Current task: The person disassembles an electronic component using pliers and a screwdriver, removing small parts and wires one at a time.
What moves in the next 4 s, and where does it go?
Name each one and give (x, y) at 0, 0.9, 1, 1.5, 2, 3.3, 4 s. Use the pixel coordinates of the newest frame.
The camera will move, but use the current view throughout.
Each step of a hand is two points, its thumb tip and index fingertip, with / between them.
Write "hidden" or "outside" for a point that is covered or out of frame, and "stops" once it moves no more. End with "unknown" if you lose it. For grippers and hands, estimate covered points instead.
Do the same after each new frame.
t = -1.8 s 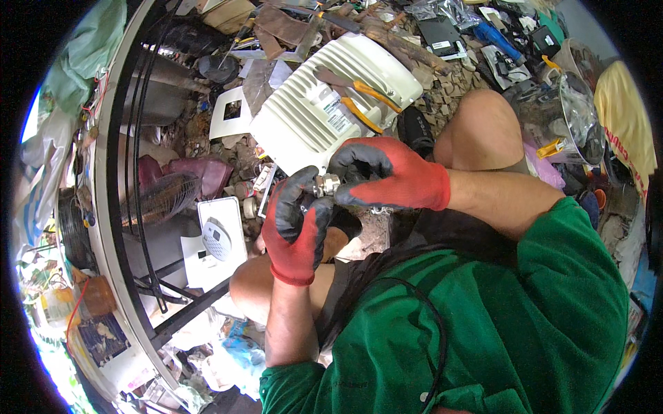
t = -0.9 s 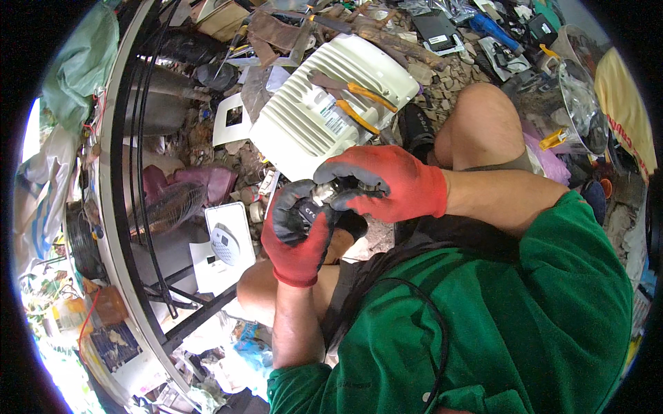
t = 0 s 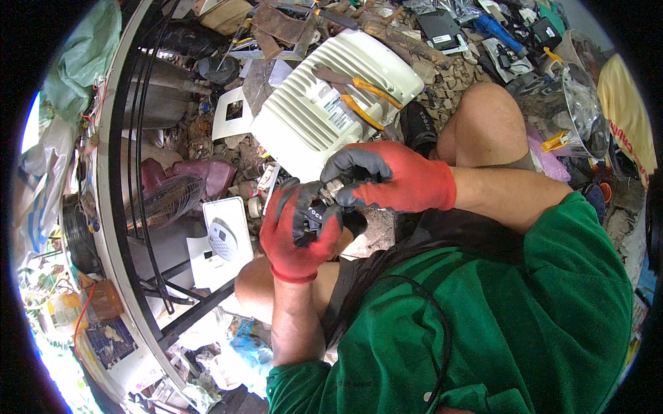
small silver metal connector: (331, 190) (316, 141) (253, 154) (78, 254) (95, 258) hidden hidden
yellow-handled pliers: (353, 93) (353, 93) (353, 93) (353, 93) (353, 93) (350, 93) (369, 52)
white ribbed electronic housing: (334, 103) (334, 103) (334, 103) (334, 103) (334, 103) (320, 111) (332, 98)
left hand: (333, 216)/(308, 188) (336, 176)/(294, 148) (342, 181)/(315, 155) (366, 196)/(352, 170) (361, 196)/(347, 172) (278, 135)/(265, 109) (339, 161)/(326, 123)
right hand: (350, 193)/(333, 182) (325, 147)/(312, 134) (266, 164)/(244, 140) (86, 249)/(76, 238) (70, 251)/(63, 232) (373, 92)/(346, 70) (372, 19)/(374, 22)

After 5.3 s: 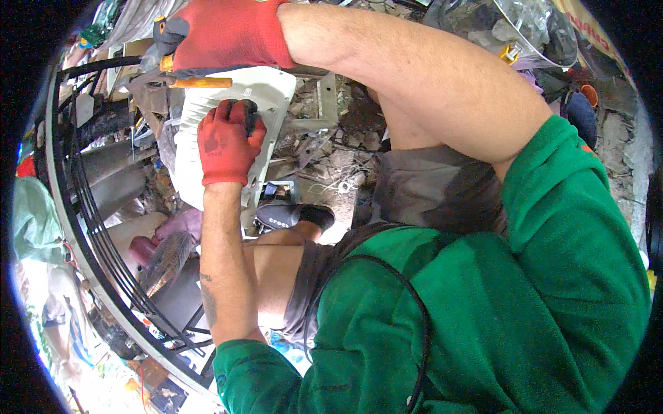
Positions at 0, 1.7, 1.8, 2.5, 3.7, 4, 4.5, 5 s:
yellow-handled pliers: (174, 70) (305, 118) (306, 116) (305, 121) (296, 131) (290, 132) (290, 120) (289, 119)
left hand: (256, 122)/(244, 107) (322, 128)/(315, 120) (318, 125)/(316, 120) (305, 136)/(315, 124) (290, 130)/(303, 120) (289, 128)/(302, 118) (303, 132)/(288, 117) (273, 154)/(229, 131)
right hand: (169, 68)/(180, 54) (350, 167)/(323, 127) (350, 163)/(323, 126) (349, 169)/(315, 131) (338, 172)/(311, 133) (327, 164)/(298, 109) (332, 160)/(321, 84) (338, 151)/(324, 79)

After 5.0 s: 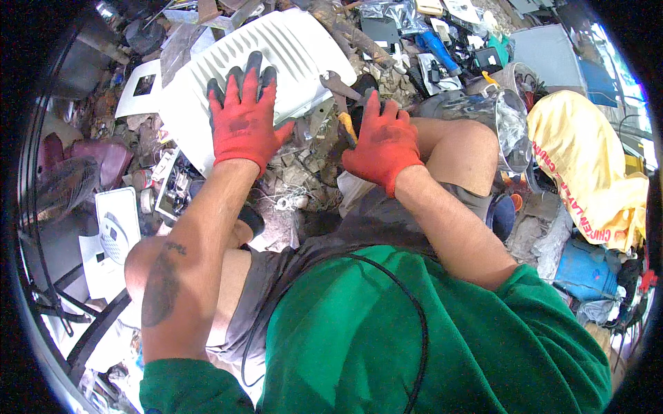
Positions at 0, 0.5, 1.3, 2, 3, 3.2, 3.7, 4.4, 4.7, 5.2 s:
white ribbed electronic housing: (254, 86) (248, 87) (252, 80) (251, 80) (255, 78) (253, 77) (249, 79) (272, 72) stops
left hand: (283, 124)/(271, 73) (280, 121)/(277, 83) (284, 120)/(275, 81) (282, 120)/(276, 82) (277, 126)/(273, 87) (277, 129)/(273, 88) (280, 127)/(275, 88) (286, 117)/(269, 59) (294, 100)/(285, 43) (299, 98)/(294, 47)
right hand: (352, 154)/(380, 96) (365, 146)/(380, 85) (349, 146)/(359, 124) (349, 146)/(360, 126) (358, 147)/(363, 124) (360, 141)/(363, 117) (357, 150)/(356, 115) (353, 155)/(350, 122) stops

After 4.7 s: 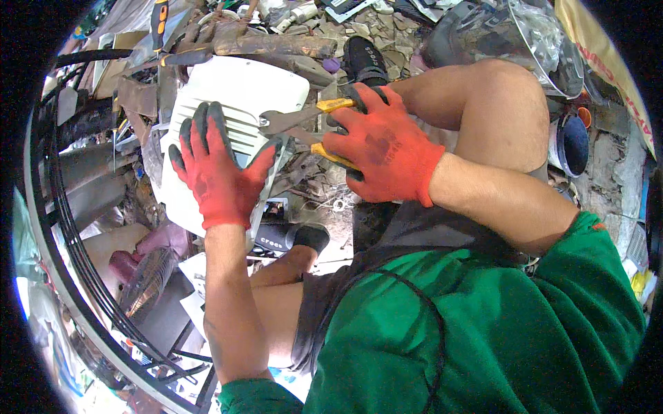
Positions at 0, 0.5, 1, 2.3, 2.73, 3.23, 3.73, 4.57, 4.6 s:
yellow-handled pliers: (312, 124) (312, 124) (314, 124) (320, 117) (314, 130) (312, 135) (316, 131) (326, 157) (328, 155)
left hand: (268, 150)/(213, 112) (272, 143)/(227, 105) (272, 140)/(229, 107) (275, 138)/(235, 106) (268, 143)/(229, 103) (275, 142)/(229, 106) (290, 160)/(293, 160) (323, 153)/(342, 142) (326, 154)/(346, 141)
right hand: (353, 178)/(332, 144) (355, 175)/(333, 143) (353, 179)/(331, 145) (370, 164)/(345, 131) (354, 189)/(330, 149) (347, 189)/(326, 135) (349, 191)/(338, 154) (383, 169)/(354, 180) (382, 170)/(355, 178)

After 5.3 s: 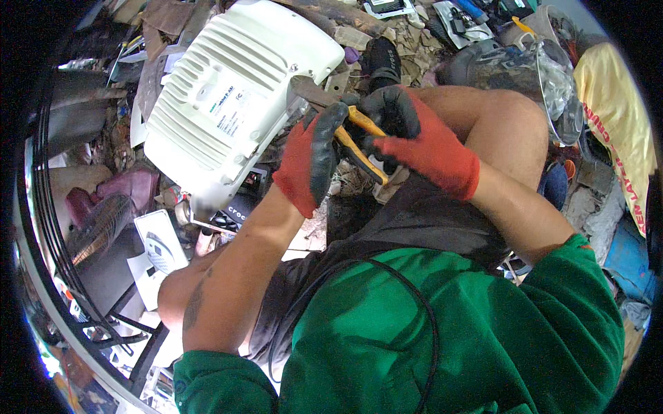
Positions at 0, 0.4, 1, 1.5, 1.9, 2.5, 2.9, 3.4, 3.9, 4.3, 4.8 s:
yellow-handled pliers: (343, 119) (349, 114) (338, 106) (338, 108) (349, 116) (380, 79) (361, 56) (352, 46) (344, 46) (345, 44) (342, 41)
left hand: (342, 108)/(358, 109) (340, 109)/(349, 111) (322, 101)/(342, 107) (335, 111)/(357, 104) (334, 128)/(346, 118) (366, 83)/(375, 69) (352, 55)/(372, 42) (348, 61)/(359, 45) (337, 58)/(350, 40) (340, 64)/(360, 41) (335, 60)/(345, 42)
right hand: (369, 145)/(363, 112) (373, 127)/(364, 128) (364, 109)/(359, 100) (369, 177)/(361, 88) (369, 162)/(348, 111) (414, 105)/(397, 69) (394, 85)/outside (356, 81)/outside (346, 75)/outside (339, 77)/outside (355, 88)/outside

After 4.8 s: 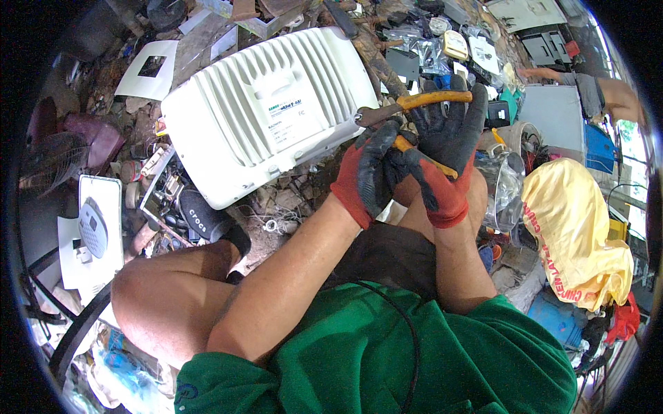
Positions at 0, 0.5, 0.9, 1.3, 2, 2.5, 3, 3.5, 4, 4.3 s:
yellow-handled pliers: (404, 119) (402, 116) (398, 113) (401, 114) (397, 110) (394, 113) stops
left hand: (387, 127)/(397, 117) (390, 122)/(402, 115) (387, 120)/(400, 112) (395, 127)/(402, 119) (369, 136)/(378, 99) (375, 142)/(383, 94) (382, 146)/(379, 85) (388, 152)/(378, 90) (381, 149)/(378, 86) (379, 145)/(378, 85)
right hand: (410, 160)/(463, 104) (418, 146)/(473, 77) (417, 151)/(474, 74) (424, 121)/(471, 74) (416, 111)/(461, 65) (409, 118)/(459, 68) (395, 122)/(446, 67) (383, 118)/(422, 53) (398, 144)/(418, 48) (401, 148)/(408, 52)

